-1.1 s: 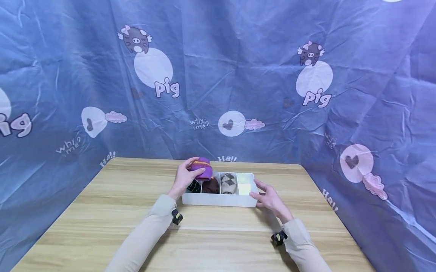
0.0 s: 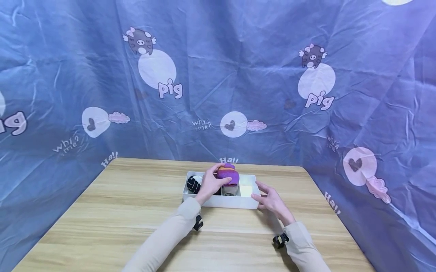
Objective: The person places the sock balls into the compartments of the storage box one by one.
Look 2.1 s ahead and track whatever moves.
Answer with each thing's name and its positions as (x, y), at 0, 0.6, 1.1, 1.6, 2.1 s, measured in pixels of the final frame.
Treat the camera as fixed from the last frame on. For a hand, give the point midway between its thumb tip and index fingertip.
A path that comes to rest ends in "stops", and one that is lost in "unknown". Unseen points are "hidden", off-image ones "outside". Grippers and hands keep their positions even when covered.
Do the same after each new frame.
purple sock ball with orange stripe: (228, 174) (239, 179) (246, 183) (248, 184) (247, 188)
left hand: (233, 172) (244, 177) (252, 181) (255, 181) (250, 181)

